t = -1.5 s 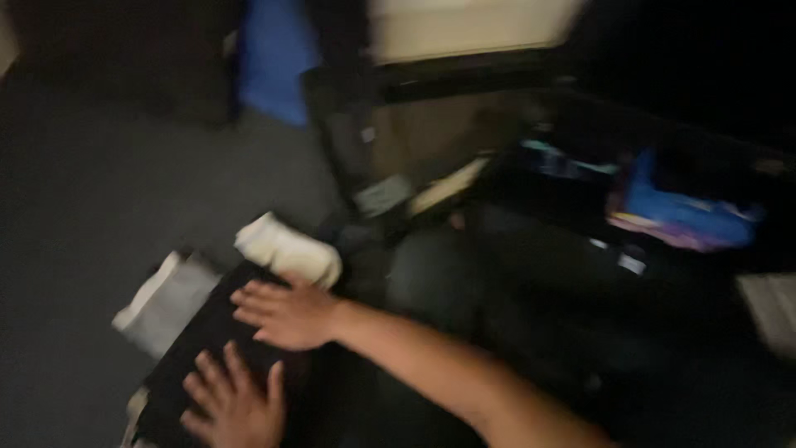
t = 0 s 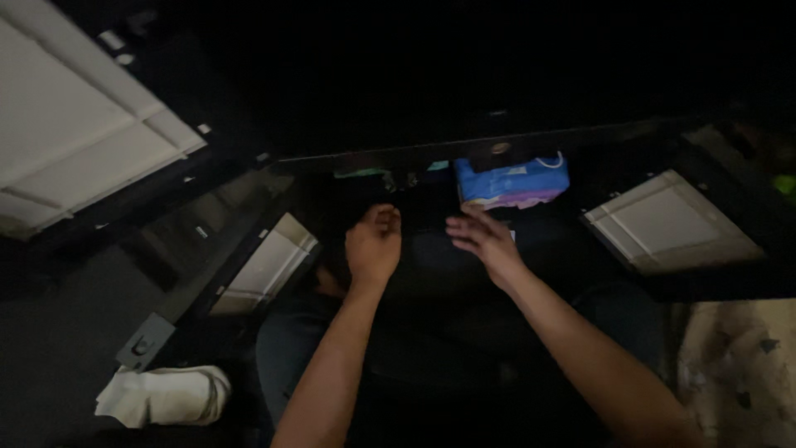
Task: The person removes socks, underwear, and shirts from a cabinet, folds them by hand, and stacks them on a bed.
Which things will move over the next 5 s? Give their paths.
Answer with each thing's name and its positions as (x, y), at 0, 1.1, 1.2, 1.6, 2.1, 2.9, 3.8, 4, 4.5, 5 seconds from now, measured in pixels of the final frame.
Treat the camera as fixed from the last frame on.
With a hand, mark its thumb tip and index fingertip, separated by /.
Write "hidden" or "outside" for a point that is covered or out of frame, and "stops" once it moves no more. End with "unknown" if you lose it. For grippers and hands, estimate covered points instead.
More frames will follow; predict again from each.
black folded garment: hidden (409, 185) (418, 199) (467, 293) (604, 371) (658, 392) outside outside outside outside
left hand: (396, 215)/(393, 210) (332, 193)/(359, 192) (334, 207)/(373, 184) (408, 285)/(426, 277) (561, 364)/(516, 319) (640, 402)/(584, 324) outside/(711, 365) outside outside outside
right hand: (466, 224)/(463, 205) (452, 192)/(450, 181) (471, 209)/(469, 198) (544, 331)/(522, 265) (683, 397)/(659, 317) (696, 404)/(737, 356) outside outside outside outside

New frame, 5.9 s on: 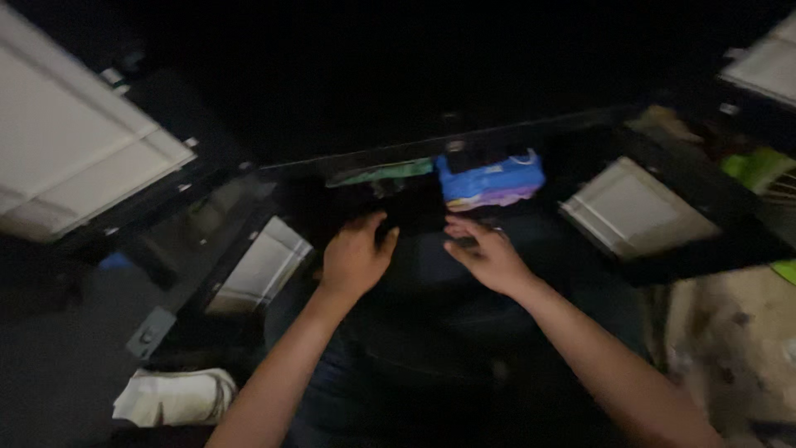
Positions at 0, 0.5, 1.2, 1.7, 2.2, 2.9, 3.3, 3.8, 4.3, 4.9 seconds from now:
beige folded garment: hidden hidden hidden (378, 187) (408, 242) (556, 337) (635, 390) (638, 395) (655, 403) (632, 398)
left hand: (395, 228)/(383, 213) (348, 196)/(327, 182) (361, 194)/(340, 188) (342, 193)/(355, 190) (314, 220)/(365, 193) (458, 323)/(484, 312) (597, 354)/(584, 322) (596, 331)/(583, 302) (578, 350)/(589, 339) (571, 447)/(587, 445)
right hand: (445, 244)/(447, 213) (391, 159)/(393, 153) (378, 127)/(370, 123) (386, 191)/(380, 185) (421, 311)/(416, 293) (628, 342)/(634, 296) (707, 403)/(740, 362) (713, 379)/(723, 356) outside outside

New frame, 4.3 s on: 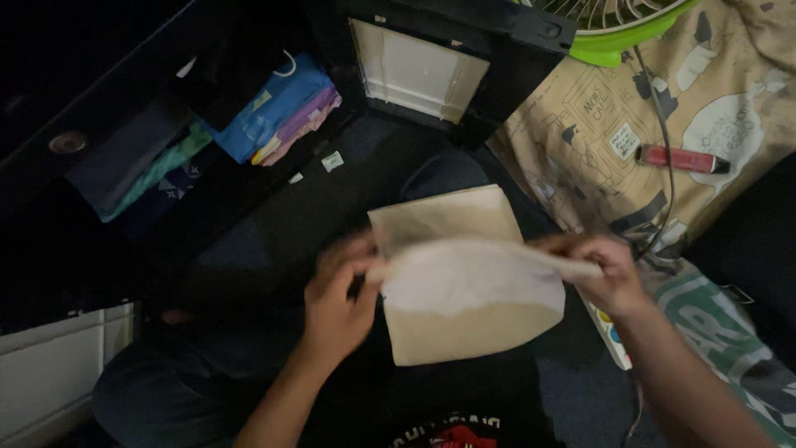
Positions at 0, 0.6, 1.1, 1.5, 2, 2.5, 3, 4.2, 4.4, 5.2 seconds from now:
beige folded garment: (470, 276) (456, 279) (466, 270) (466, 270) (465, 274) (460, 282) (461, 306) (456, 276) (456, 275) (468, 272)
left hand: (374, 272)/(371, 259) (400, 370)/(409, 362) (384, 250)/(375, 226) (398, 244)/(390, 221) (390, 296)/(391, 281) (420, 322)/(404, 280) outside/(436, 394) (406, 308)/(402, 275) (390, 246)/(350, 207) (404, 269)/(401, 251)
right hand: (568, 273)/(570, 268) (570, 309)/(549, 316) (545, 209)/(544, 205) (535, 213)/(528, 196) (582, 264)/(578, 258) (520, 316)/(507, 266) (559, 415)/(523, 371) (588, 282)/(572, 219) (556, 240)/(569, 190) (522, 240)/(514, 217)

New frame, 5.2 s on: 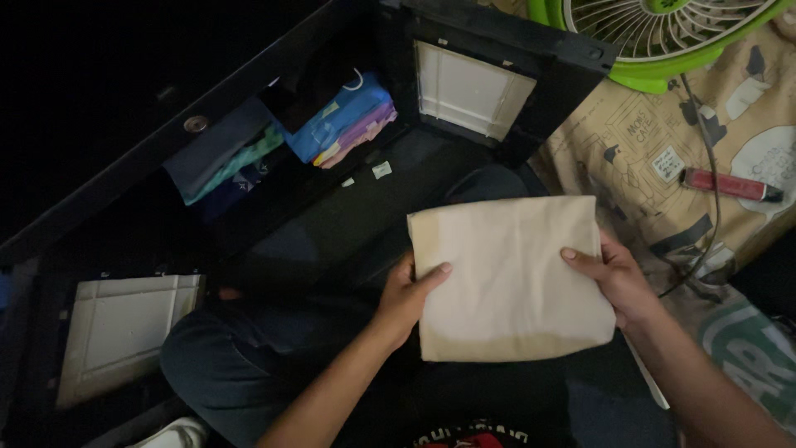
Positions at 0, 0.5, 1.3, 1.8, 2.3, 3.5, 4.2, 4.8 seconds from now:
beige folded garment: (510, 277) (494, 246) (499, 243) (498, 252) (484, 280) (494, 247) (508, 235) outside
left hand: (449, 268)/(445, 252) (429, 239)/(413, 210) (436, 213)/(415, 199) (430, 244)/(425, 216) (414, 380)/(436, 371) (437, 222)/(402, 198) (450, 214)/(450, 210) outside
right hand: (565, 251)/(557, 230) (557, 235)/(573, 197) (554, 207)/(563, 184) (574, 237)/(577, 218) (580, 372)/(566, 368) (549, 235)/(562, 218) (564, 213)/(625, 142) outside

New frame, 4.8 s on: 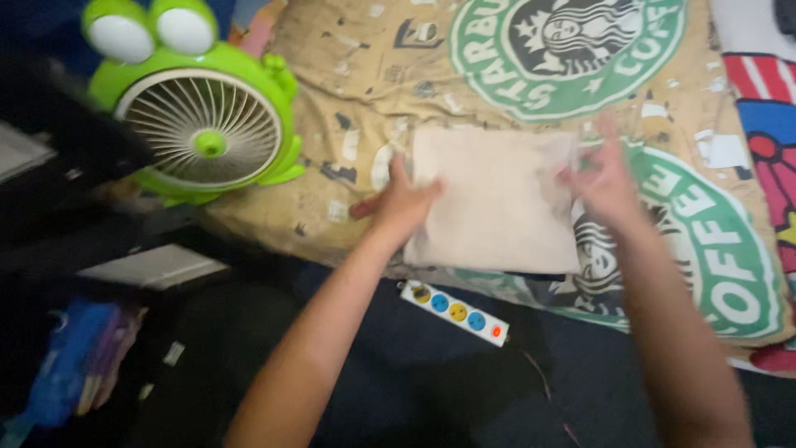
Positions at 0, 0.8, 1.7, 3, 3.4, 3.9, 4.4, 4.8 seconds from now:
beige folded garment: (494, 199) (369, 299) stops
left hand: (446, 180)/(394, 147) outside outside outside outside outside outside outside
right hand: (558, 170)/(608, 116) (239, 405)/(211, 404) outside outside outside outside outside outside

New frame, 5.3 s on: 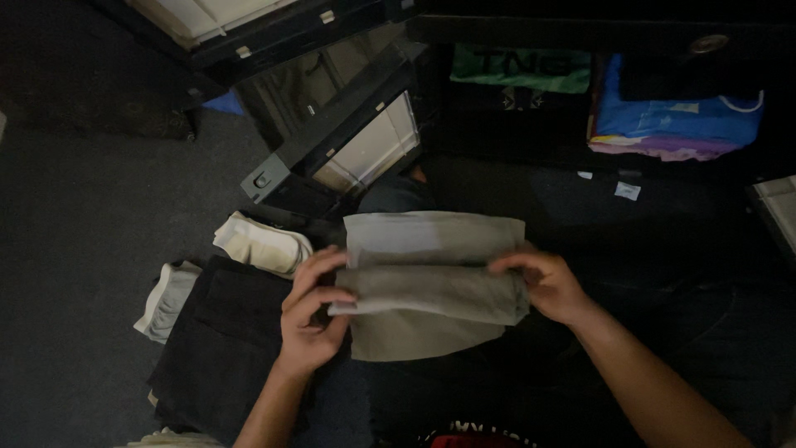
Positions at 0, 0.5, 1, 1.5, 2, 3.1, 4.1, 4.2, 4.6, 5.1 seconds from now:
gray folded garment: (432, 286) (426, 284) (424, 281) (593, 285) outside hidden hidden hidden hidden hidden
left hand: (353, 307)/(355, 302) (359, 251)/(358, 238) (357, 256)/(358, 250) (492, 246)/(494, 217) outside outside outside outside (483, 138)/(487, 131) (503, 103)/(480, 92)
right hand: (519, 283)/(499, 275) (489, 256)/(487, 244) (487, 251)/(476, 240) (599, 283)/(581, 264) outside unknown

